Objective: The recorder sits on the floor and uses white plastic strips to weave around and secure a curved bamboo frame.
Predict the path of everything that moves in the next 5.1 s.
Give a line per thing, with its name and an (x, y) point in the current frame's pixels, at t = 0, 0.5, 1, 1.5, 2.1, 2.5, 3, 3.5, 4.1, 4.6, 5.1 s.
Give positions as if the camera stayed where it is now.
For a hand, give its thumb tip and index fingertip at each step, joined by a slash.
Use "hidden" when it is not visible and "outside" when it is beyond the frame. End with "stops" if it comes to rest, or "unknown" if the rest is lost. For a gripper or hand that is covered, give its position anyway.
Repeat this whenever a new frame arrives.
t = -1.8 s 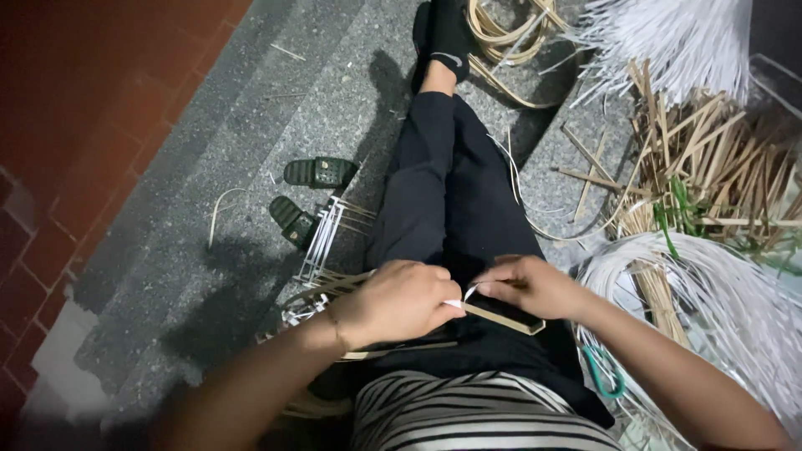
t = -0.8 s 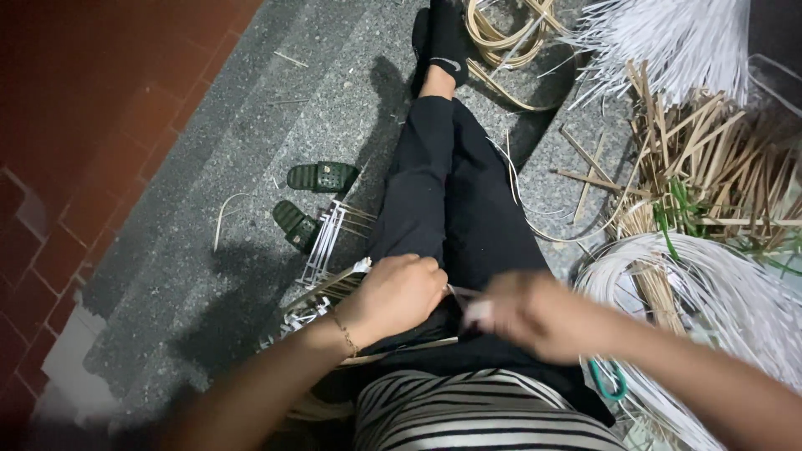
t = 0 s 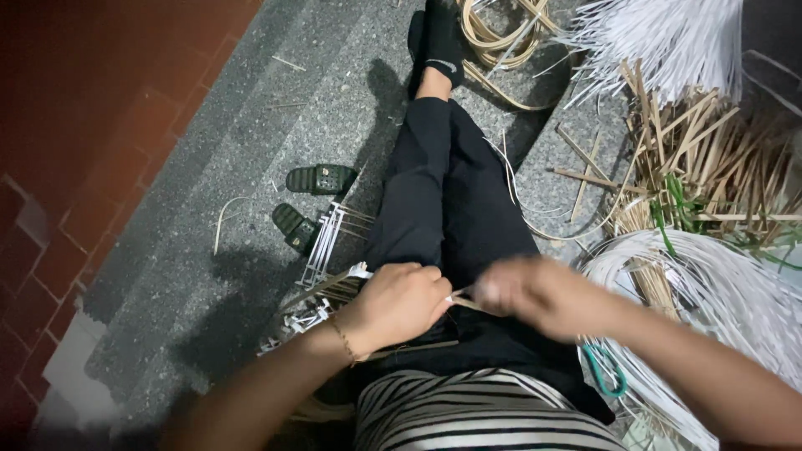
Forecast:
curved bamboo frame with crossbar: (346, 276) (351, 288) (347, 283) (346, 282) (339, 274) (338, 275) (351, 282) (341, 281) (334, 267) (333, 291) (333, 274)
white plastic strip: (464, 292) (476, 330) (463, 322) (465, 293) (460, 311) (460, 308) (474, 345) (470, 298) (464, 307) (468, 325) (477, 297)
left hand: (450, 305)/(438, 301) (460, 345)/(457, 331) (457, 312)/(452, 308) (456, 319)/(446, 316) (450, 299)/(442, 299) (452, 303)/(445, 300) (468, 349)/(455, 340) (463, 328)/(454, 323) (455, 298)/(448, 297) (462, 320)/(466, 314) (465, 320)/(453, 316)
right hand: (487, 293)/(485, 303) (473, 314)/(461, 323) (469, 329)/(464, 337) (473, 298)/(473, 309) (484, 330)/(473, 337) (485, 325)/(478, 329) (493, 333)/(484, 339) (481, 299)/(482, 307) (486, 325)/(480, 329) (480, 350)/(470, 347) (487, 292)/(493, 299)

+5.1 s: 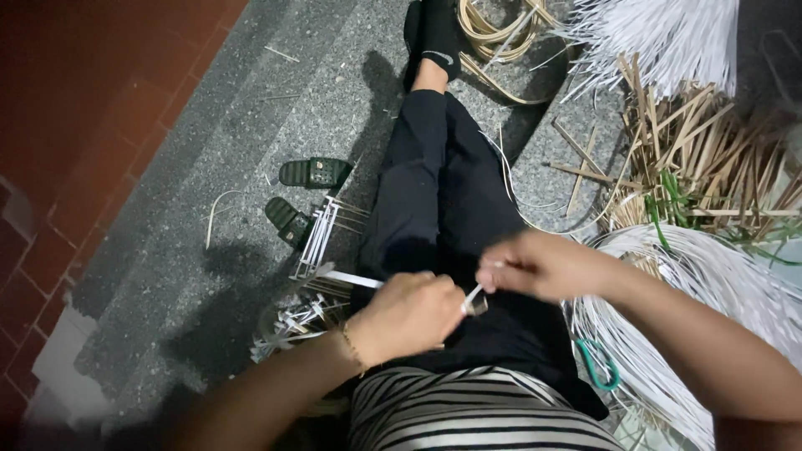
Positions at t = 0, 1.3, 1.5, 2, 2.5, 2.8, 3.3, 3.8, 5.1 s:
curved bamboo frame with crossbar: (328, 272) (331, 363) (352, 363) (364, 361) (326, 313) (405, 307) (341, 347) (370, 347) (323, 281)
white plastic strip: (474, 294) (341, 146) (377, 210) (349, 186) (348, 192) (335, 208) (424, 221) (464, 215) (445, 309)
left hand: (462, 317)/(450, 314) (411, 212)/(413, 206) (409, 234)/(417, 228) (421, 240)/(425, 233) (434, 230)/(429, 227) (435, 237)/(436, 237) (444, 249)/(444, 259) (467, 256)/(456, 263) (442, 277)/(445, 271)
right hand: (484, 289)/(490, 297) (430, 325)/(428, 309) (441, 264)/(428, 266) (440, 260)/(425, 247) (439, 252)/(433, 234) (471, 223)/(462, 212) (464, 265)/(456, 268) (461, 227)/(470, 236) (460, 258)/(454, 278)

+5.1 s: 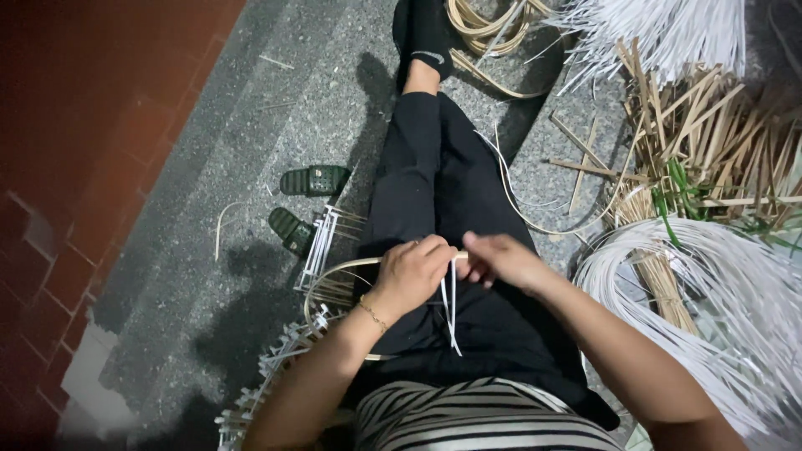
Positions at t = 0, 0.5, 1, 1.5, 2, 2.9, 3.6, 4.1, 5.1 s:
curved bamboo frame with crossbar: (328, 273) (331, 276) (330, 274) (338, 274) (339, 275) (333, 272) (347, 289) stops
white plastic strip: (452, 294) (484, 227) (474, 294) (467, 293) (461, 253) (461, 275) (472, 236) (468, 249) (458, 250)
left hand: (448, 262)/(450, 256) (448, 262)/(446, 258) (450, 265)/(440, 259) (459, 272)/(447, 270) (470, 284)/(459, 270) (460, 267)/(451, 259) (450, 249)/(441, 246) (442, 253)/(443, 248) (451, 263)/(445, 258)
right hand: (467, 242)/(462, 262) (479, 253)/(475, 261) (481, 286)/(473, 283) (464, 272)/(468, 284) (455, 270)/(453, 285) (474, 310)/(468, 295) (482, 246)/(477, 238) (463, 266)/(461, 253) (453, 247)/(447, 241)

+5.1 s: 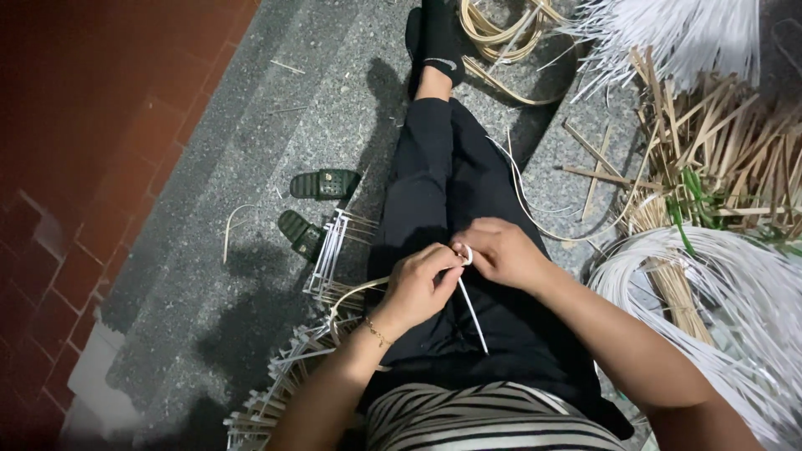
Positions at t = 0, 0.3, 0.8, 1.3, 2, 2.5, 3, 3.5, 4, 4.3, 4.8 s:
curved bamboo frame with crossbar: (353, 291) (356, 294) (351, 322) (352, 321) (351, 312) (362, 312) (436, 357) (422, 220) (430, 222) (431, 228) (497, 330)
white plastic strip: (467, 254) (452, 260) (453, 285) (446, 279) (399, 252) (424, 251) (422, 234) (511, 217) (532, 232) (451, 164) (451, 164)
teal-handled scissors: (624, 371) (624, 371) (624, 371) (624, 371) (624, 371) (624, 371) (609, 353) (678, 398) (619, 369) (637, 346) (624, 372)
left hand: (461, 268)/(455, 262) (459, 264)/(456, 258) (439, 290)/(452, 282) (451, 293)/(449, 276) (448, 307)/(446, 293) (461, 288)/(456, 281) (472, 285)/(467, 272) (517, 307)/(508, 284) (524, 319)/(508, 300) (512, 281)/(499, 255) (412, 171)/(425, 154)
right hand: (462, 252)/(457, 245) (474, 263)/(448, 243) (463, 281)/(458, 273) (453, 245)/(459, 268) (439, 243)/(462, 257) (609, 322)/(608, 315) (591, 369)/(602, 329) (643, 387)/(633, 344) (608, 401)/(592, 355) (618, 359)/(622, 339) (598, 274)/(574, 254)

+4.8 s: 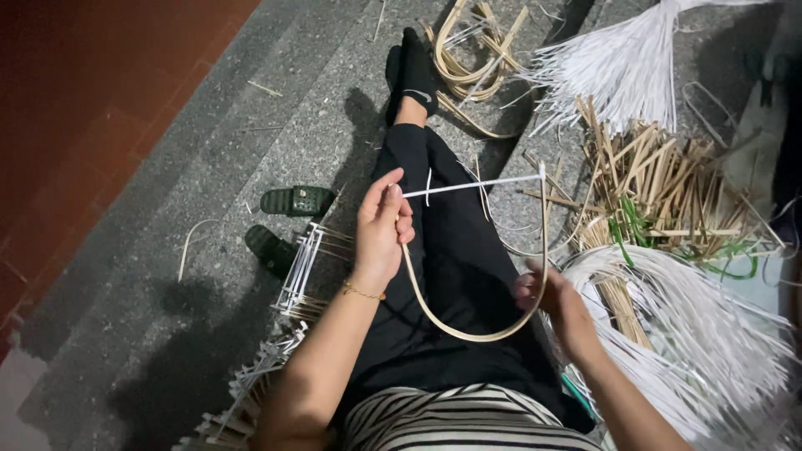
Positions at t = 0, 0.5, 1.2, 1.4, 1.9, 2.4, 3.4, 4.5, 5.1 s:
curved bamboo frame with crossbar: (474, 336) (436, 340) (313, 270) stops
long curved bamboo strip: (533, 254) (533, 254) (533, 254) (518, 249) (418, 303) (373, 320) (329, 321) (315, 290) (317, 294)
short bamboo stick with bent ends: (549, 179) (549, 179) (549, 179) (549, 179) (549, 179) (549, 179) (488, 209) stops
pair of short bamboo sticks: (558, 200) (558, 200) (558, 200) (558, 200) (558, 200) (540, 200) (477, 237) (465, 260) (533, 225)
left hand: (393, 189)/(404, 176) (363, 222)/(366, 205) (310, 316)/(295, 311) (322, 319)/(309, 315) (381, 227)/(371, 218) (399, 232)/(403, 218) (409, 247)/(411, 234) (428, 254)/(424, 221) (423, 257)/(414, 238)
right hand: (555, 285)/(532, 270) (491, 256)/(485, 280) (533, 269)/(539, 251) (523, 267)/(526, 244) (440, 324)/(425, 308) (543, 186)/(543, 170) (485, 247)/(473, 254) (464, 284)/(453, 288) (527, 243)/(531, 237)

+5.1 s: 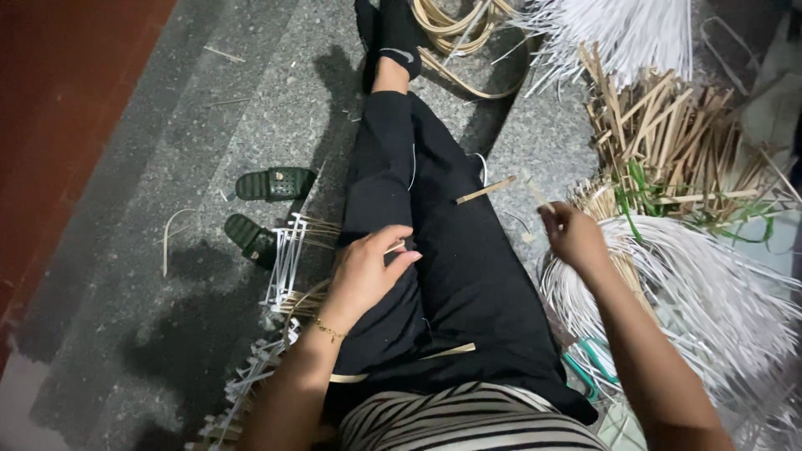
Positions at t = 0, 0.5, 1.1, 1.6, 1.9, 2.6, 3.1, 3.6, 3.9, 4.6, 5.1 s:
long curved bamboo strip: (291, 332) (285, 325) (287, 331) (288, 331) (292, 324) (289, 317) (296, 318) (300, 319) (328, 298) (337, 293) (328, 292)
short bamboo stick with bent ends: (485, 190) (467, 178) (419, 264) (457, 213) (460, 218) (464, 296) (449, 308) (451, 310) (462, 300) (488, 312) (483, 311)
pair of short bamboo sticks: (545, 207) (586, 187) stops
left hand: (418, 255)/(408, 232) (408, 251)/(400, 225) (419, 254)/(415, 227) (446, 296)/(427, 268) (444, 278)/(420, 256) (409, 247)/(417, 227) (441, 266)/(444, 260) (440, 270)/(443, 266) (444, 275)/(444, 265) (445, 262)/(442, 256) (447, 255)/(443, 251)
right hand: (537, 219)/(541, 210) (475, 200)/(471, 192) (432, 279)/(420, 270) (469, 194)/(459, 201) (477, 192)/(466, 203) (461, 298)/(457, 307) (443, 310)/(449, 319) (441, 312)/(445, 322) (444, 315)/(443, 320) (569, 290)/(576, 291) (593, 301)/(595, 302)

